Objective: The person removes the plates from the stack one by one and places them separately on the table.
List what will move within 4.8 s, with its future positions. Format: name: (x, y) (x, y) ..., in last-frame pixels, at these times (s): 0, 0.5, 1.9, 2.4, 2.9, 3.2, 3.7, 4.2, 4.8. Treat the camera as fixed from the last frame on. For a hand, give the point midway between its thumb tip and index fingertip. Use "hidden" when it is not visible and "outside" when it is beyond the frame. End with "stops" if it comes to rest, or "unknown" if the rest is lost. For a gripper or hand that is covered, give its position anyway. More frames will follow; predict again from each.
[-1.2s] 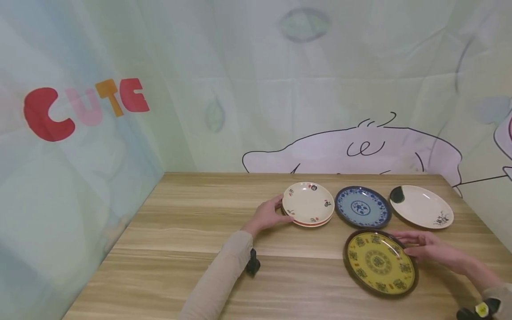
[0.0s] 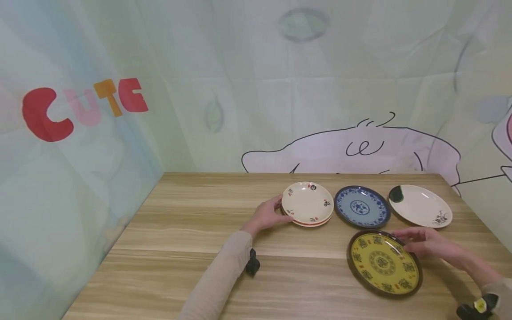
right hand: (385, 239) (382, 223) (323, 201) (321, 201) (320, 203) stops

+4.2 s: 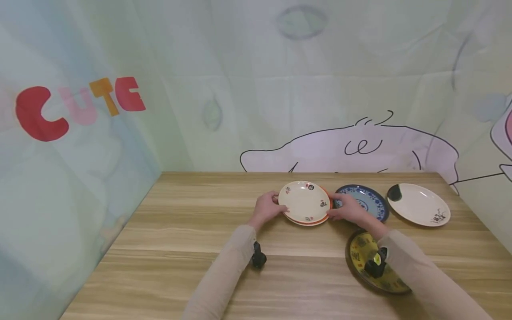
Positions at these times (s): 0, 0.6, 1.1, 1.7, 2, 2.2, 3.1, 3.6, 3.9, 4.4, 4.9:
cream plate with small floral motifs: (304, 201) (300, 202) (299, 202) (292, 201) (287, 199) (280, 198) (256, 194) (253, 198) (252, 201) (252, 203) (253, 205)
left hand: (274, 201) (271, 200) (268, 197) (262, 195) (257, 194) (251, 193) (227, 193) (223, 197) (223, 198) (223, 201) (224, 204)

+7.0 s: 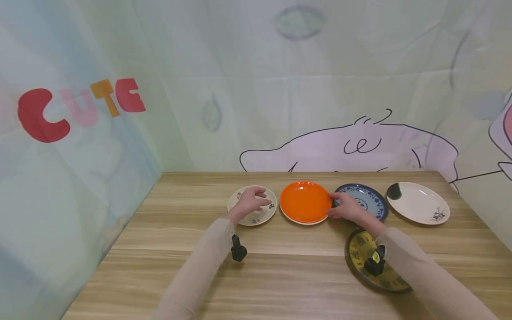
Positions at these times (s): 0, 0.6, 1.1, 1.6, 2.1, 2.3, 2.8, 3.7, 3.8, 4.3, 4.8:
orange plate: (306, 202) (306, 202) (306, 202) (305, 202) (306, 202) (305, 202) (303, 202) (288, 198) (285, 197) (268, 193) (254, 194)
left hand: (259, 195) (272, 197) (274, 199) (277, 201) (277, 200) (276, 200) (274, 196) (260, 191) (257, 190) (240, 189) (225, 190)

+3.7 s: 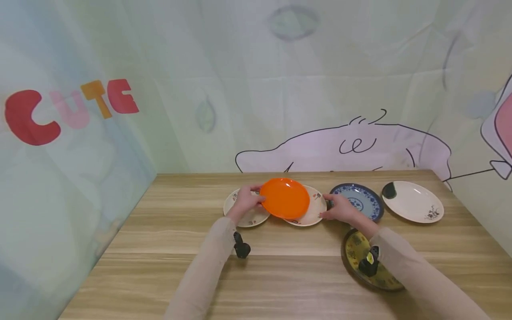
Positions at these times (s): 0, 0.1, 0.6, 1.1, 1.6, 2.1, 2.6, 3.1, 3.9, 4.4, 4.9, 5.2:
orange plate: (285, 198) (281, 197) (264, 194) (250, 195) (236, 195) (219, 198) (206, 199) (198, 201) (198, 205) stops
left hand: (256, 191) (253, 191) (236, 190) (221, 191) (207, 193) (191, 197) (178, 200) (170, 204) (170, 211) stops

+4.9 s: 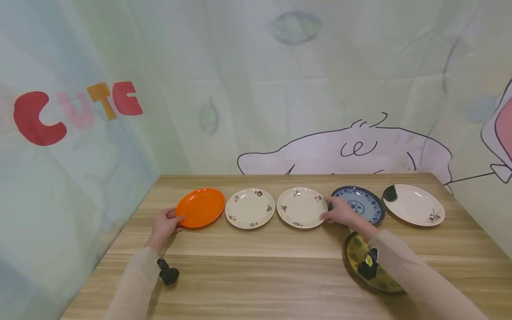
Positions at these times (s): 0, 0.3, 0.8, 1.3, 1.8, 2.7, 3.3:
left hand: (172, 212) (173, 213) (173, 213) (172, 213) (171, 214) (179, 200) (204, 196)

